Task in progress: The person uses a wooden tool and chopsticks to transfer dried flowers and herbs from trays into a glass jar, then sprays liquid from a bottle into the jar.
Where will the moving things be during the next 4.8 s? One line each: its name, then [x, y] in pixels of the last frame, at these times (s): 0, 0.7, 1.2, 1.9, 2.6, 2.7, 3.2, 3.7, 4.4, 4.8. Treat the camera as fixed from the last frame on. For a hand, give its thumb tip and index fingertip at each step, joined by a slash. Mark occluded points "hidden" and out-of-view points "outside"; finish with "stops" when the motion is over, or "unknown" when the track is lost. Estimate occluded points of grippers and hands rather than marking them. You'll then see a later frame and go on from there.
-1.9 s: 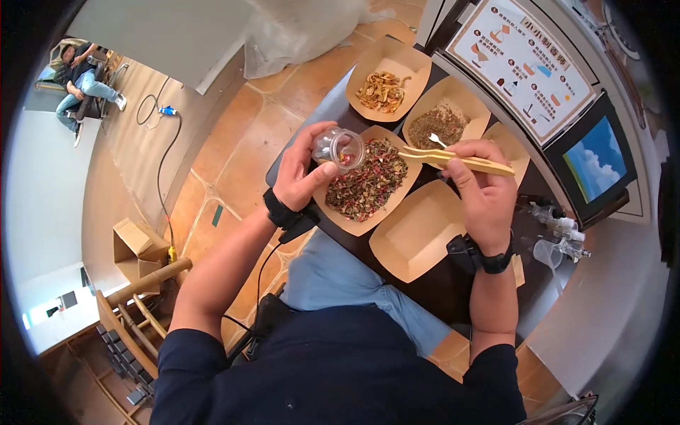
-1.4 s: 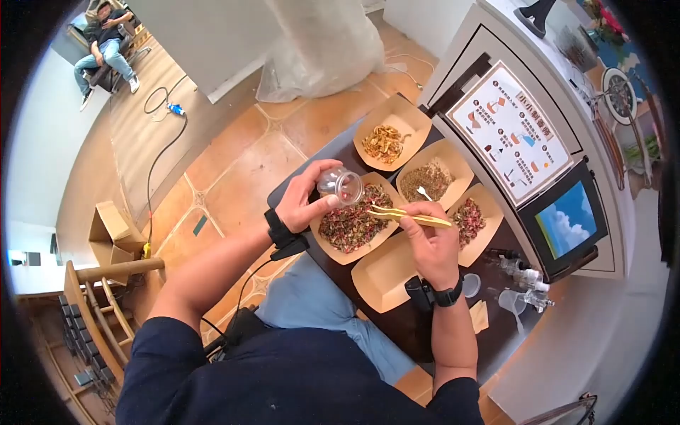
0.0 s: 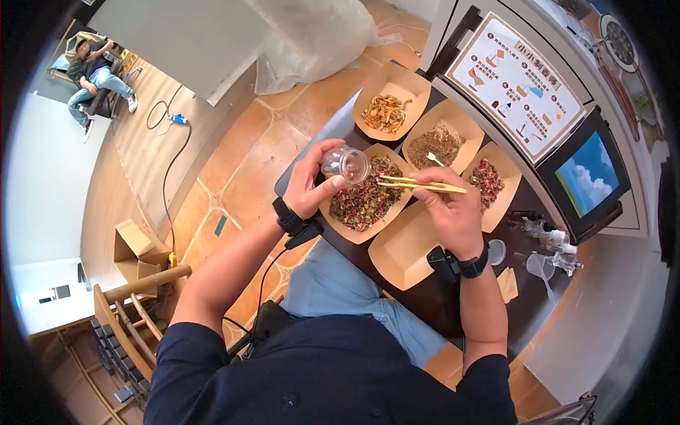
wooden tongs: [422, 185] [422, 185] [445, 174] [441, 177] [423, 184] [423, 185] [424, 183] [440, 174] [417, 187] [412, 190]
right hand: [417, 187]/[418, 178] [416, 185]/[419, 178] [437, 176]/[439, 171] [434, 177]/[436, 173] [424, 187]/[422, 177] [423, 187]/[421, 176] [421, 184]/[422, 176] [436, 172]/[436, 168] [410, 191]/[415, 179] [406, 194]/[411, 184]

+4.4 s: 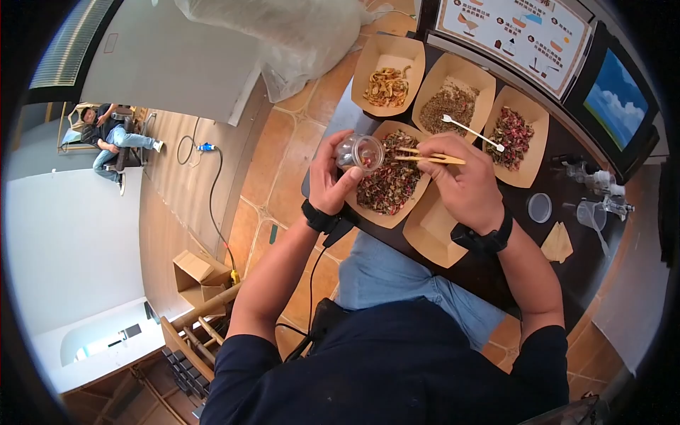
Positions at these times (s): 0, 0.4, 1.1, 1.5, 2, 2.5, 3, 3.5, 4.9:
wooden tongs: [430, 157] [427, 162] [422, 182] [433, 170] [429, 181] [423, 182] [430, 167] [450, 156] [428, 163]
right hand: [424, 163]/[426, 150] [422, 167]/[425, 155] [419, 189]/[418, 177] [432, 170]/[434, 163] [424, 187]/[426, 178] [420, 184]/[421, 178] [428, 168]/[428, 159] [445, 165]/[444, 152] [425, 167]/[423, 155]

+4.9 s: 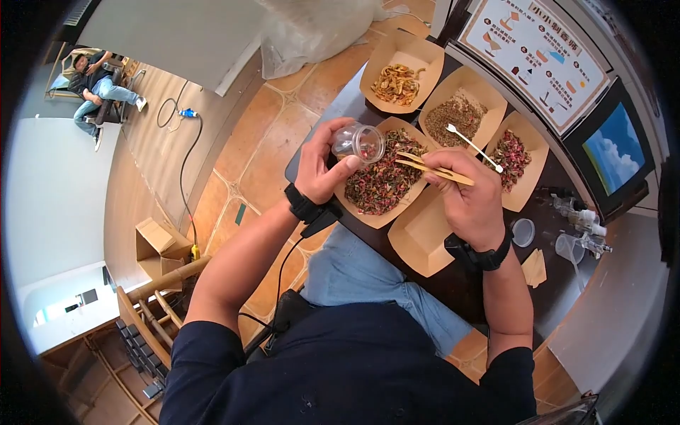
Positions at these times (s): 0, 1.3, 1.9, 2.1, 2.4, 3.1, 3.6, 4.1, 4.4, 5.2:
wooden tongs: [435, 169] [441, 159] [441, 160] [439, 161] [450, 158] [440, 165] [448, 161] [447, 160] [446, 159] [431, 171]
right hand: [430, 173]/[431, 160] [437, 163]/[439, 153] [437, 162]/[437, 152] [433, 166]/[433, 155] [445, 164]/[447, 151] [433, 168]/[436, 158] [441, 165]/[444, 154] [442, 164]/[444, 153] [446, 166]/[449, 152] [425, 175]/[427, 163]

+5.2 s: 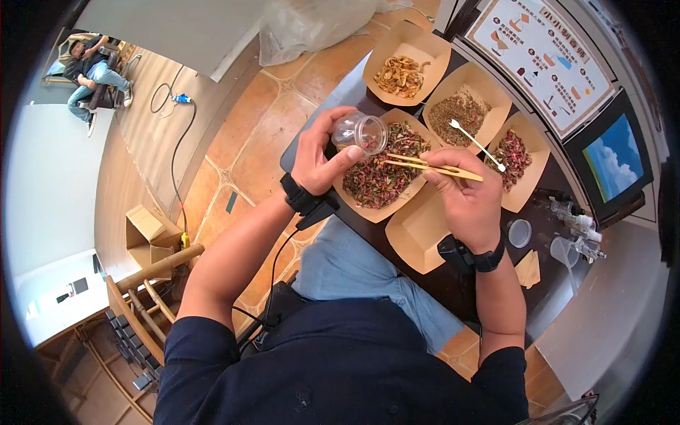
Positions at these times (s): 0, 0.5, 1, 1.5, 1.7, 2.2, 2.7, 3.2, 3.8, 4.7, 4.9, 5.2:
wooden tongs: [435, 167] [422, 182] [439, 169] [438, 161] [444, 161] [432, 162] [444, 158] [439, 178] [445, 172] [446, 168] [457, 162] [464, 155]
right hand: [428, 171]/[431, 159] [417, 185]/[420, 170] [431, 174]/[438, 163] [433, 166]/[438, 157] [436, 167]/[442, 155] [429, 169]/[432, 157] [439, 164]/[443, 153] [432, 183]/[433, 172] [443, 175]/[445, 161] [438, 175]/[441, 162] [451, 166]/[454, 154] [464, 161]/[466, 148]

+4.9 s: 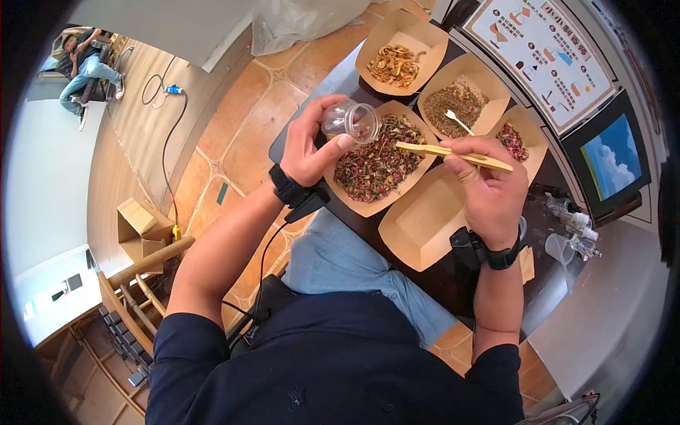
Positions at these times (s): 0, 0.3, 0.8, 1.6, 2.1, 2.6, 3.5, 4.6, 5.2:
wooden tongs: [454, 154] [461, 147] [460, 145] [440, 160] [431, 162] [460, 148] [449, 149] [442, 159] [434, 159]
right hand: [448, 158]/[450, 147] [462, 154]/[463, 140] [461, 152]/[466, 137] [431, 164]/[434, 153] [427, 164]/[427, 156] [460, 150]/[461, 136] [444, 147]/[448, 142] [434, 164]/[438, 153] [429, 163]/[432, 151]

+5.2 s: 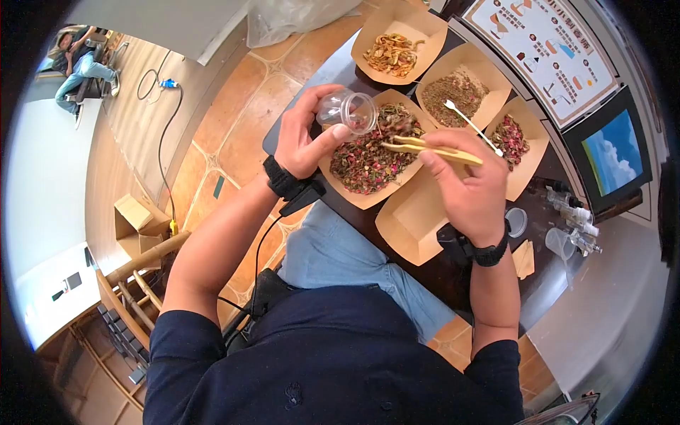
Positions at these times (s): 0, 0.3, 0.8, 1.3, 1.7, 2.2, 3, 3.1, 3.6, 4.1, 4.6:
wooden tongs: [433, 150] [421, 159] [448, 147] [431, 155] [442, 151] [443, 148] [458, 134] [448, 142] [429, 160] [452, 144] [445, 137]
right hand: [428, 153]/[432, 141] [416, 162]/[418, 148] [441, 149]/[445, 141] [425, 161]/[429, 148] [432, 160]/[438, 145] [436, 153]/[438, 142] [460, 135]/[462, 123] [446, 145]/[448, 132] [425, 168]/[425, 153] [451, 147]/[454, 134] [445, 151]/[450, 133]

